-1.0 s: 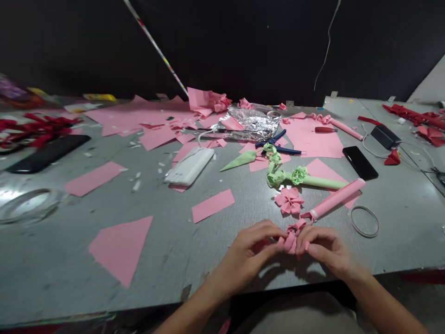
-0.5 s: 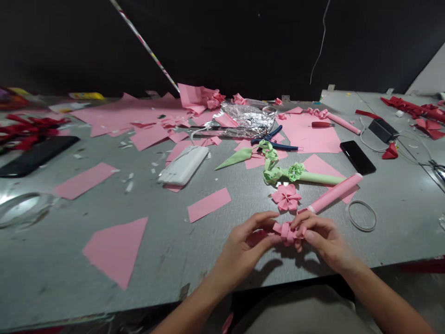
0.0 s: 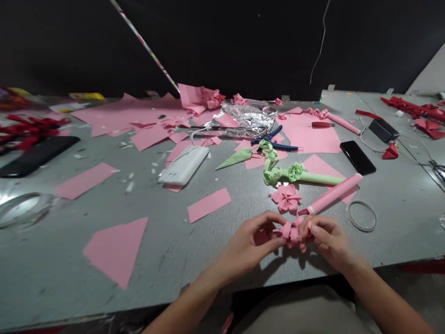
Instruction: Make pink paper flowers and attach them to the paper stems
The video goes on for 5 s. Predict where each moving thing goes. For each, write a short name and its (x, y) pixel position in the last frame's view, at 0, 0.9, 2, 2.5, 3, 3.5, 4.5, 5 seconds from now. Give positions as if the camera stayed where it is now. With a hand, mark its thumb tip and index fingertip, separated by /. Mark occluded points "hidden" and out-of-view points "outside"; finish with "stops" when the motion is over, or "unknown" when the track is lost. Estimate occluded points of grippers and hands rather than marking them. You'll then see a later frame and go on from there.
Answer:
left hand: (286, 238)/(287, 227) (279, 233)/(282, 222) (280, 236)/(287, 224) (282, 236)/(284, 226) (267, 230)/(274, 223) (252, 248)/(275, 228) (271, 237)/(280, 232) (298, 240)/(293, 232)
right hand: (310, 225)/(303, 239) (313, 223)/(309, 238) (311, 227)/(310, 241) (311, 227)/(311, 244) (310, 223)/(312, 240) (308, 225)/(312, 242) (308, 228)/(309, 244) (309, 231)/(310, 246)

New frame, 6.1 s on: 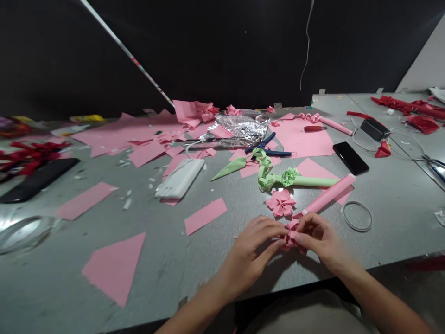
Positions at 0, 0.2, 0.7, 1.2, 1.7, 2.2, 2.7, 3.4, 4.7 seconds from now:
pink paper stem with twisted middle and pointed tip: (292, 232) (292, 229) (293, 229) (294, 226) (290, 229) (290, 231) (286, 231) (276, 235) (272, 229)
left hand: (281, 239)/(290, 239) (282, 240)/(296, 235) (284, 239)/(294, 240) (289, 245)/(298, 247) (281, 240)/(292, 237) (269, 234)/(278, 235) (252, 226)/(256, 231) (255, 245)/(266, 238) (254, 245)/(261, 238)
right hand: (294, 236)/(299, 235) (289, 241)/(293, 242) (291, 244)/(291, 238) (288, 251)/(294, 242) (291, 241)/(288, 238) (295, 236)/(295, 211) (302, 231)/(291, 219) (262, 242)/(260, 246) (265, 232)/(261, 237)

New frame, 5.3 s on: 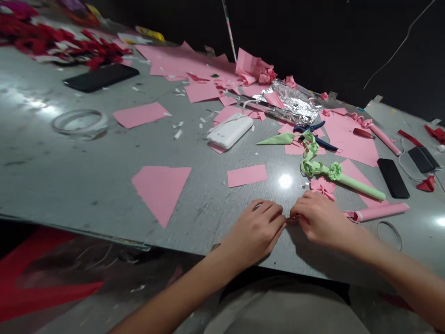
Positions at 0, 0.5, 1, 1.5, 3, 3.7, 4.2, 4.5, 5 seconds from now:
pink paper stem with twisted middle and pointed tip: (349, 216) (312, 214) (336, 206) (360, 186) (372, 191) (394, 192) (384, 196) (388, 198) (395, 194)
left hand: (285, 221)/(284, 224) (281, 209)/(278, 214) (287, 178)/(282, 199) (369, 133)/(358, 135) (376, 113)/(360, 115) unknown
right hand: (302, 216)/(296, 224) (302, 208)/(297, 212) (329, 165)/(324, 171) (378, 141)/(367, 148) (383, 147)/(390, 128) (405, 139)/(397, 135) (419, 147)/(403, 153) (419, 151)/(398, 153) (402, 143)/(391, 147)

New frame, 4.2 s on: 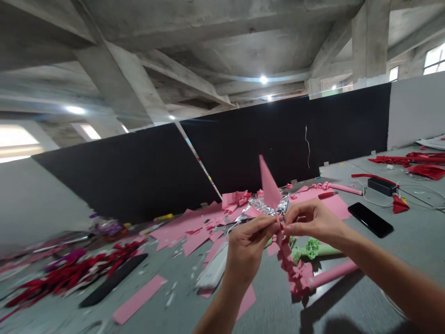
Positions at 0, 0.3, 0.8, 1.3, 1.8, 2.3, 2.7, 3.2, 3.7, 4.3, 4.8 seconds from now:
pink paper stem with twisted middle and pointed tip: (291, 267) (292, 268) (296, 261) (287, 268) (288, 258) (289, 259) (289, 256) (289, 253) (286, 260) stops
left hand: (281, 224)/(283, 223) (282, 227)/(286, 229) (278, 228)/(286, 229) (277, 222)/(277, 229) (287, 232)/(287, 227) (291, 230)/(286, 223) (281, 222)/(274, 215) (280, 219)/(281, 223) (281, 220)/(281, 227) (284, 225)/(280, 232) (282, 221)/(282, 232)
right hand: (278, 233)/(286, 233) (276, 237)/(285, 234) (275, 233)/(283, 231) (279, 234)/(281, 234) (281, 221)/(287, 219) (287, 218)/(289, 218) (288, 218)/(291, 219) (277, 238)/(286, 237) (275, 235)/(280, 228) (280, 232)/(284, 231) (286, 230)/(285, 232)

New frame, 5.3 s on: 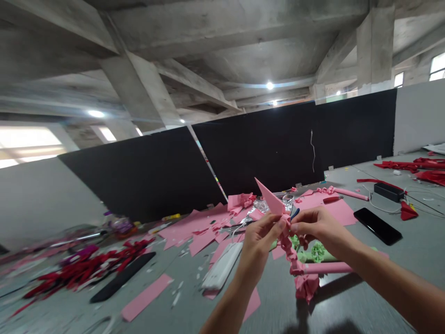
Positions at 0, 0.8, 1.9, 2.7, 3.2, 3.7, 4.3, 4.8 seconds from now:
pink paper stem with twisted middle and pointed tip: (293, 262) (294, 262) (296, 266) (294, 263) (298, 268) (304, 267) (301, 270) (300, 269)
left hand: (287, 219)/(290, 221) (292, 224)/(291, 217) (283, 214)/(287, 215) (291, 221)/(291, 216) (293, 223)/(296, 226) (295, 229)/(296, 224) (294, 231)/(301, 227) (297, 229)/(298, 222)
right hand: (288, 230)/(290, 233) (288, 225)/(290, 228) (293, 217)/(295, 222) (288, 226)/(295, 218) (293, 228)/(293, 229) (290, 228)/(294, 228) (287, 231)/(293, 232) (286, 227)/(290, 229)

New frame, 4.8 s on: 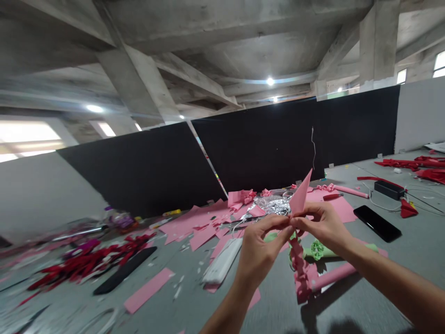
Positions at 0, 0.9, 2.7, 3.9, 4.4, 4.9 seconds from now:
pink paper stem with twisted middle and pointed tip: (300, 265) (285, 235) (314, 192) stops
pink paper flower: (310, 276) (310, 276) (310, 276) hidden (298, 273) (297, 263)
left hand: (298, 226)/(299, 219) (257, 209)/(253, 206) (281, 259)/(284, 256) unknown
right hand: (286, 223)/(290, 226) (337, 271)/(323, 254) (345, 243)/(337, 236) (342, 259)/(333, 252) (341, 248)/(334, 244) (335, 253)/(332, 255)

